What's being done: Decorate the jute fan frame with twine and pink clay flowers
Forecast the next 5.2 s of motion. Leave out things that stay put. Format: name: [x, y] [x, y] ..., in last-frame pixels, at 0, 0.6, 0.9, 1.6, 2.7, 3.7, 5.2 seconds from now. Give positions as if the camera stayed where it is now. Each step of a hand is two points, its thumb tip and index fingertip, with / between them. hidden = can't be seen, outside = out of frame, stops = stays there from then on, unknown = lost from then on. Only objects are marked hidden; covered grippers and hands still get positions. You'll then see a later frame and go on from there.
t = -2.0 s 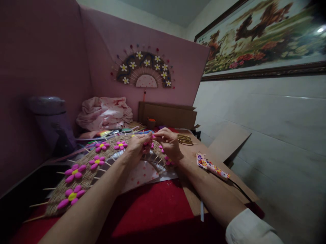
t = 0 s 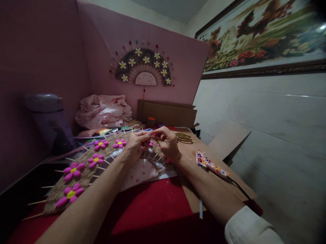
left hand: [155, 134]/[152, 136] [149, 130]/[146, 131] [152, 133]/[150, 134] [148, 133]/[147, 134] [149, 143]/[146, 141] [147, 138]/[147, 138] [145, 139]/[148, 139]

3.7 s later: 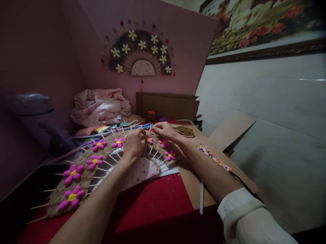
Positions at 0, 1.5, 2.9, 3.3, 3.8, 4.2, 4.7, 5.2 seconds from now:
left hand: [147, 135]/[146, 135] [144, 137]/[148, 136] [151, 142]/[154, 141] [148, 145]/[154, 141] [147, 143]/[153, 139] [146, 143]/[152, 139] [148, 145]/[153, 143] [146, 143]/[152, 141]

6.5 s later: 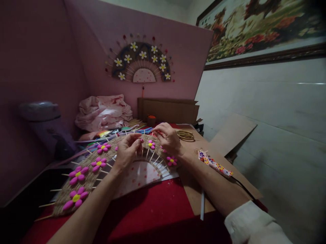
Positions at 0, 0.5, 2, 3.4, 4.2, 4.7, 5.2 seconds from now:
small pink clay piece: [153, 133] [151, 142] [146, 144] [145, 143] [144, 141] [143, 143] [147, 143]
left hand: [143, 139]/[142, 136] [144, 143]/[146, 143] [148, 144]/[145, 144] [146, 141]/[143, 142] [145, 140]/[146, 144] [144, 140]/[142, 149] [147, 142]/[146, 147]
right hand: [154, 133]/[151, 134] [157, 144]/[150, 146] [148, 146]/[147, 147] [147, 145]/[144, 145] [146, 143]/[147, 141] [145, 144]/[144, 144] [146, 144]/[144, 143]

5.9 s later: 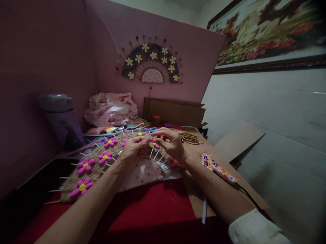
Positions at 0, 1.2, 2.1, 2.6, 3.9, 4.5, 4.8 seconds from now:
left hand: [152, 139]/[149, 145] [152, 137]/[148, 145] [149, 140]/[149, 137] [152, 140]/[151, 145] stops

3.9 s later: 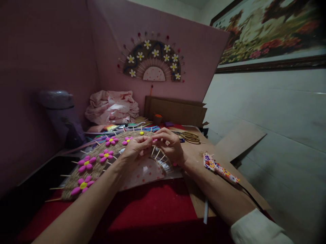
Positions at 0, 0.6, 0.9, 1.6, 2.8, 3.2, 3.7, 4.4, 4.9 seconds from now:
left hand: [154, 138]/[152, 144] [155, 138]/[151, 145] [154, 138]/[151, 145] [153, 137]/[149, 144] [154, 137]/[150, 144] [152, 141]/[154, 138] [151, 136]/[149, 138] [154, 138]/[149, 140] [149, 134]/[149, 137]
right hand: [153, 142]/[151, 140] [153, 141]/[151, 139] [153, 141]/[152, 139] [153, 140]/[153, 140] [153, 141]/[152, 140] [154, 139]/[153, 139] [154, 140]/[150, 138] [153, 142]/[151, 142] [157, 133]/[156, 133]

